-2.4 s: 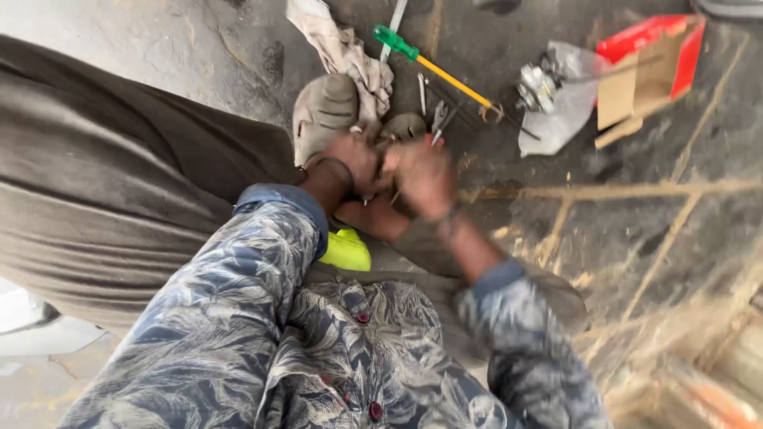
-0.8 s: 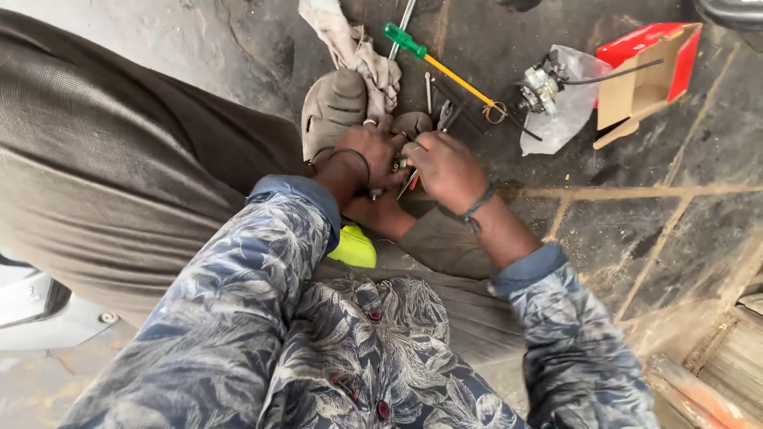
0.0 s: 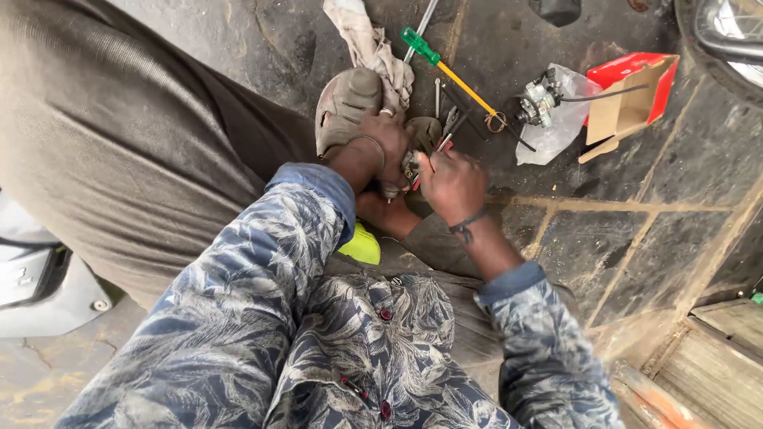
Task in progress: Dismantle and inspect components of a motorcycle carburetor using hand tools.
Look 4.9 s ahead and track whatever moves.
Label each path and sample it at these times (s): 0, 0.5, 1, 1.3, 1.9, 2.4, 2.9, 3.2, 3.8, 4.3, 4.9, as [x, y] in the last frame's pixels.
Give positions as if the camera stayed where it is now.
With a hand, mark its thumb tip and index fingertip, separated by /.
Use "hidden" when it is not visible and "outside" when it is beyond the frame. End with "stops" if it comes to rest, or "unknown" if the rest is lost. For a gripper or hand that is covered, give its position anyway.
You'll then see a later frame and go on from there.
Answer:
old dirty metal carburetor: [403, 169] [422, 161] [413, 158] [403, 158] [404, 157] [405, 157] [404, 149] [381, 154] [385, 178] [385, 173] [389, 173]
green and yellow screwdriver: [446, 69] [446, 69] [446, 69] [446, 69] [446, 69] [446, 69] [446, 69] [446, 69] [433, 80] [580, 155] [536, 225]
small metal spanner: [416, 174] [428, 169] [438, 165] [426, 162] [422, 167] [420, 167] [436, 153] [438, 151] hidden hidden hidden
left hand: [402, 190]/[410, 131] [419, 181]/[431, 131] [426, 161]/[427, 116] [431, 129]/[425, 112] [429, 132]/[425, 121] [427, 134]/[424, 121] [421, 122]/[418, 113] [406, 125]/[407, 118] [407, 166]/[414, 158] [412, 159]/[417, 150] [423, 152]/[427, 141]
right hand: [420, 156]/[434, 168] [435, 160]/[453, 168] [438, 170]/[446, 169] [427, 166]/[431, 175] [417, 169]/[422, 177] [420, 179]/[418, 178] [438, 162]/[439, 159] [437, 156]/[439, 153] [430, 80]/[434, 66] [551, 144]/[553, 138] [518, 212]/[518, 207]

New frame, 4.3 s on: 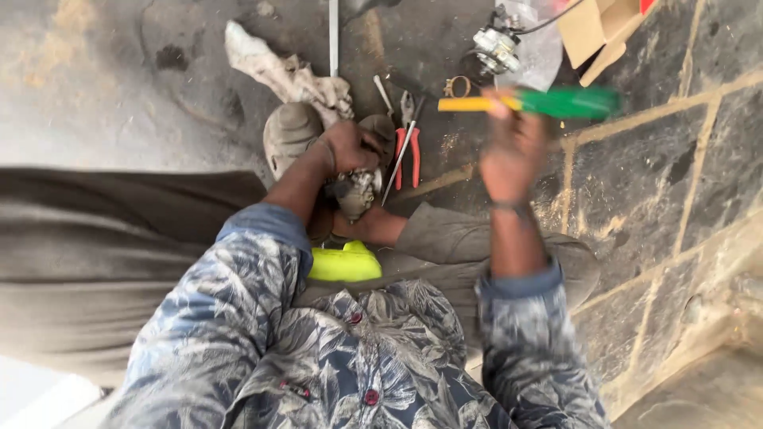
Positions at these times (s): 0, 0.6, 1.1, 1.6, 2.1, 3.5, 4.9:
old dirty metal carburetor: [356, 188] [356, 188] [361, 213] [358, 223] hidden [365, 184] hidden
green and yellow screwdriver: [531, 104] [487, 232] [487, 232] [473, 238] [459, 257] [384, 317] hidden
left hand: [376, 165]/[381, 153] [378, 157]/[381, 143] [393, 199]/[418, 189] [396, 213]/[413, 202] [392, 215]/[410, 203] [364, 251]/[376, 225] unknown
right hand: [488, 106]/[487, 99] [448, 209]/[447, 202] [439, 209]/[437, 200] [411, 212]/[427, 213] [407, 221]/[423, 222] [362, 278]/[368, 267] unknown

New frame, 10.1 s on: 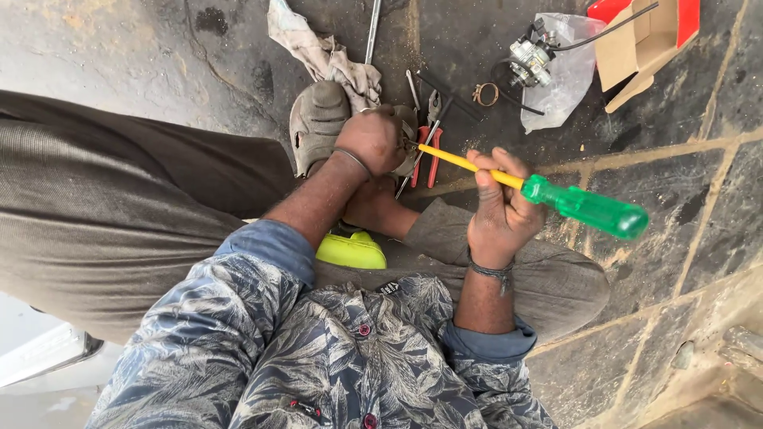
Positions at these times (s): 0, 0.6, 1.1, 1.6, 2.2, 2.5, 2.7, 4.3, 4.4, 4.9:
old dirty metal carburetor: [403, 150] [402, 148] [403, 147] [402, 147] [402, 142] [399, 149] [400, 150] [441, 162] [456, 161] [657, 227]
green and yellow screwdriver: [533, 188] [531, 168] [524, 178] [533, 172] [509, 127] [446, 132] [435, 125] [435, 88] stops
left hand: [400, 153]/[391, 134] [400, 153]/[389, 135] [398, 153]/[388, 133] [400, 154]/[390, 131] [411, 135]/[397, 113] [401, 128]/[388, 112] [402, 131]/[387, 116] [338, 83]/[322, 56] [333, 81]/[321, 57] [339, 67]/[318, 37]
right hand: [481, 170]/[499, 152] [469, 162]/[484, 150] [468, 162]/[486, 151] [478, 163]/[501, 143] [495, 131]/[497, 126] [437, 138]/[436, 130] [434, 136]/[437, 132] [418, 216]/[506, 167] [428, 214]/[518, 167] [577, 254]/[741, 343]

